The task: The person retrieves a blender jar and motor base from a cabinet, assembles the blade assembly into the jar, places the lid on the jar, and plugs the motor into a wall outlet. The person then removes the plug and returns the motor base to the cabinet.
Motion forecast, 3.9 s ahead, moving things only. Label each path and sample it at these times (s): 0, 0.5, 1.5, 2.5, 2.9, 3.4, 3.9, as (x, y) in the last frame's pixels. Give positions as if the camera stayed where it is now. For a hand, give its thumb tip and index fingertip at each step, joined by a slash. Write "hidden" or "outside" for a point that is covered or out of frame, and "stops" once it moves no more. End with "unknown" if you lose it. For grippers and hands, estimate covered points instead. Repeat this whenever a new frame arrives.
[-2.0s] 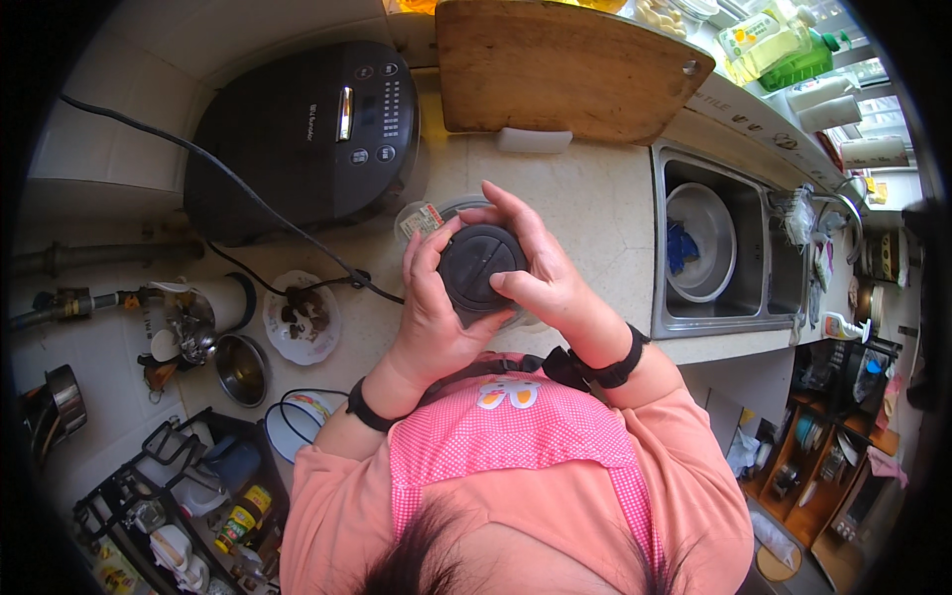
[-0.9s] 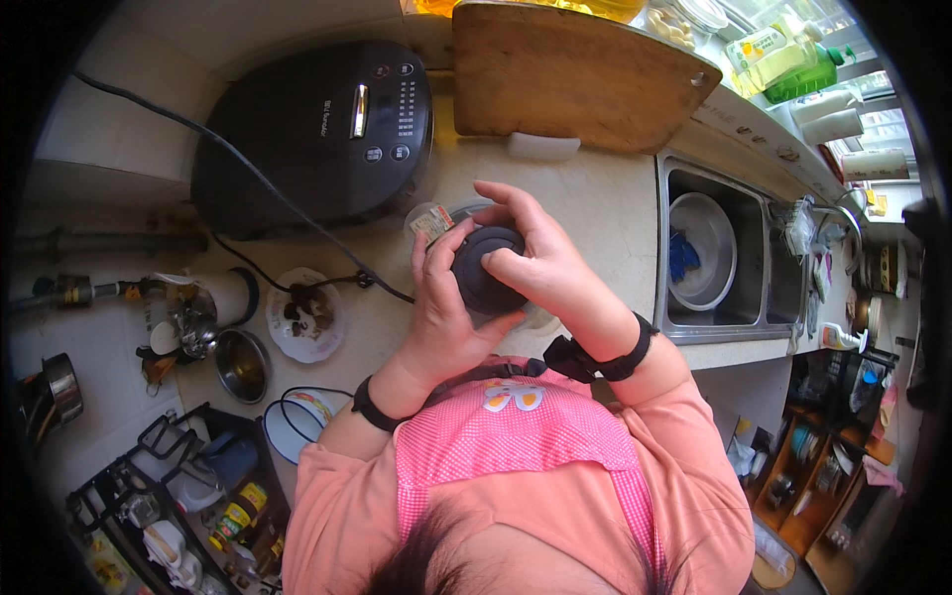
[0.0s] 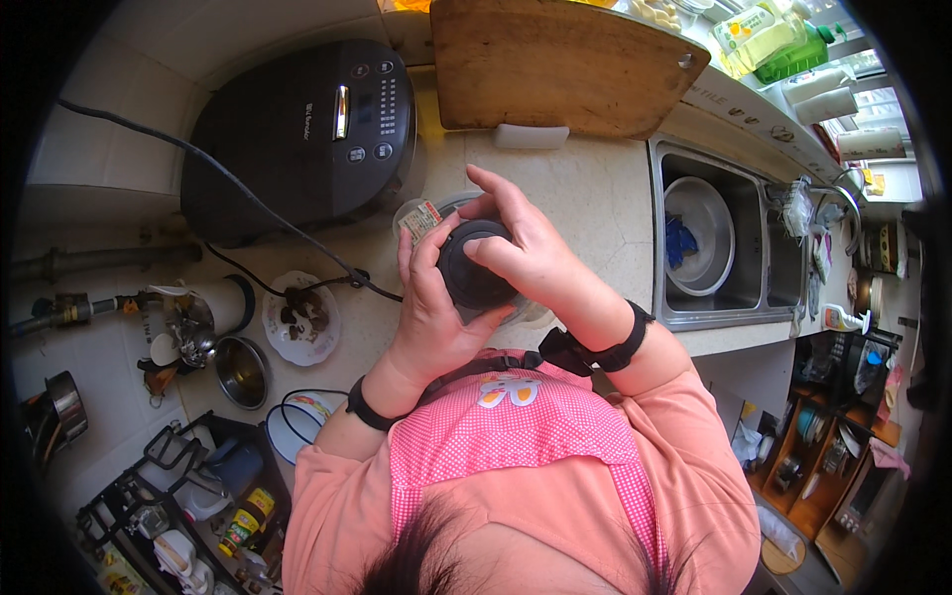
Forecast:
right hand: (478, 244)/(474, 175) (489, 250)/(475, 186) (506, 272)/(478, 201) (499, 275)/(472, 216) stops

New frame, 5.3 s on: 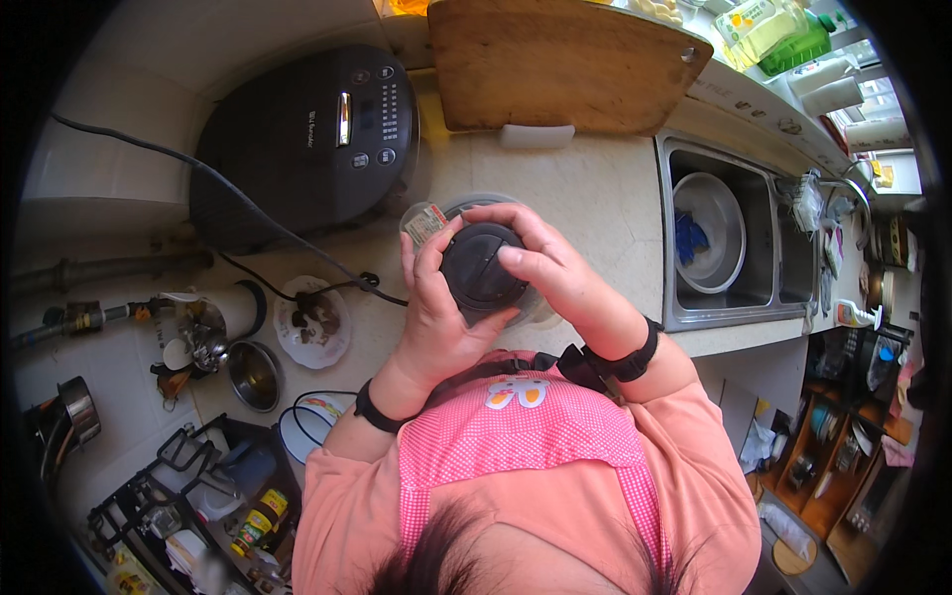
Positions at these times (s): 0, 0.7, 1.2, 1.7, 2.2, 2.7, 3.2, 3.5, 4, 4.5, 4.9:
black power cord with plug: (226, 181) (226, 181) (226, 181) (226, 181) (121, 133) (109, 157) (119, 167) (127, 176) (98, 187) (140, 231) (282, 334)
left hand: (510, 309)/(452, 232) (495, 318)/(444, 235) (359, 318)/(309, 256) unknown
right hand: (503, 255)/(476, 216) (579, 255)/(567, 255) (568, 268)/(564, 244) (490, 316)/(516, 214) (482, 314)/(513, 208) (483, 316)/(520, 212) (485, 320)/(526, 212) (487, 323)/(527, 214) (487, 322)/(517, 214) (499, 348)/(583, 241) (538, 354)/(603, 265)

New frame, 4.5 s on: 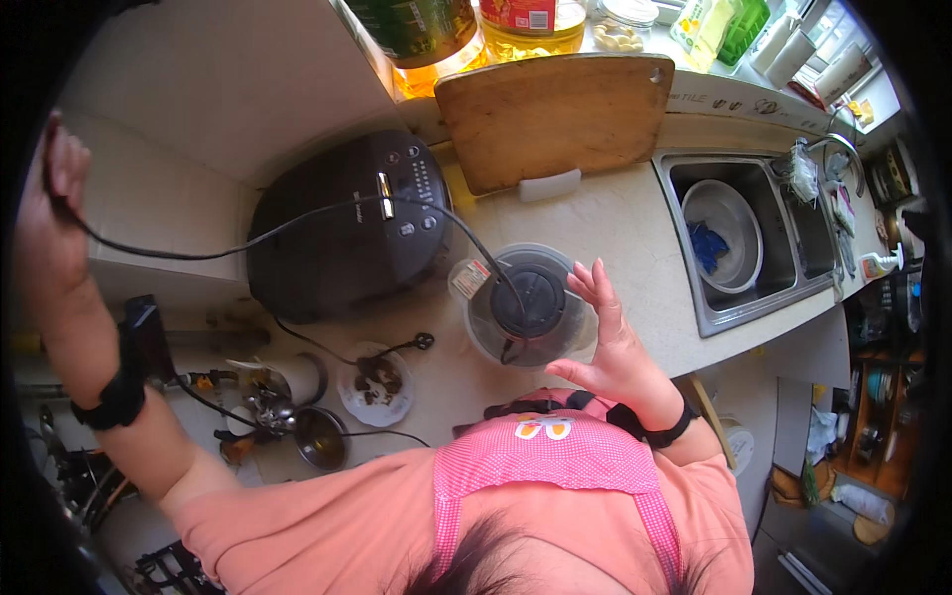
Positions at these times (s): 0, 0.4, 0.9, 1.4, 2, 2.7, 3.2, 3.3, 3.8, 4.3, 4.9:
black power cord with plug: (243, 283) (383, 328) (607, 301) (596, 315) (565, 350) (586, 344) stops
right hand: (550, 371)/(601, 262) (586, 371)/(625, 282) (635, 333)/(641, 290) (667, 319)/(647, 300) (627, 293)/(618, 294) (696, 395)/(695, 381) (689, 440)/(687, 432) (687, 449)/(686, 441) (710, 502)/(707, 497) (713, 516)/(710, 512) (735, 529)/(732, 524)

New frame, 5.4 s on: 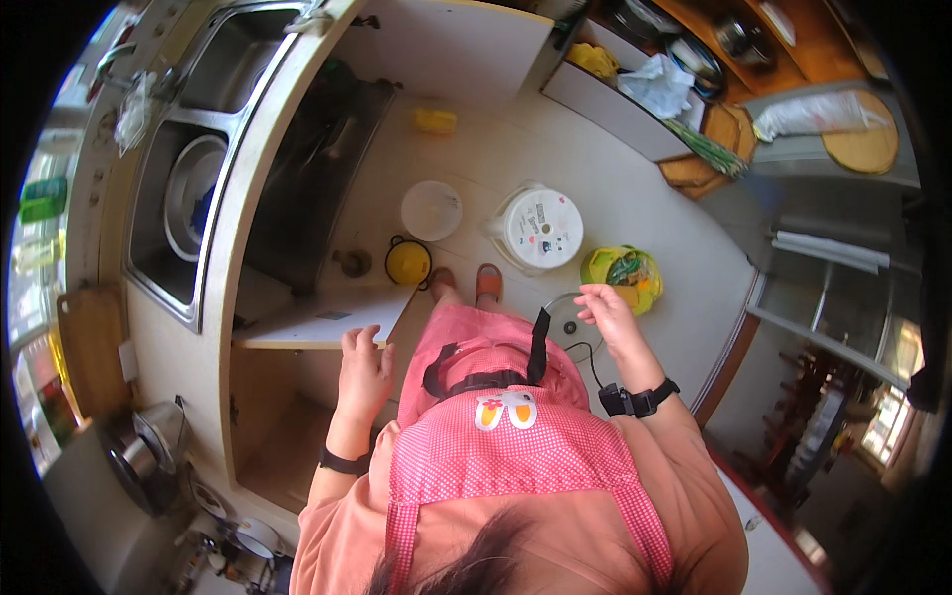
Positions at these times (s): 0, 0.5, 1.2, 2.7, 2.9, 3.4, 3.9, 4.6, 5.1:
dark rectangular tray holding kitchenware: hidden hidden hidden (326, 120) (326, 120) (328, 116) (327, 118) (351, 122) (351, 124)
left hand: (390, 349)/(375, 328) (377, 343)/(360, 328) (363, 314)/(347, 311) (391, 214)/(391, 209) (405, 204)/(404, 201) (415, 197)/(412, 195) stops
right hand: (585, 294)/(579, 288) (538, 239)/(532, 235) (479, 140)/(478, 144) (359, 122)/(361, 127) (352, 115)/(355, 123) (347, 108)/(344, 115) (349, 113)/(347, 117) (380, 118)/(377, 124) (311, 98)/(310, 104)

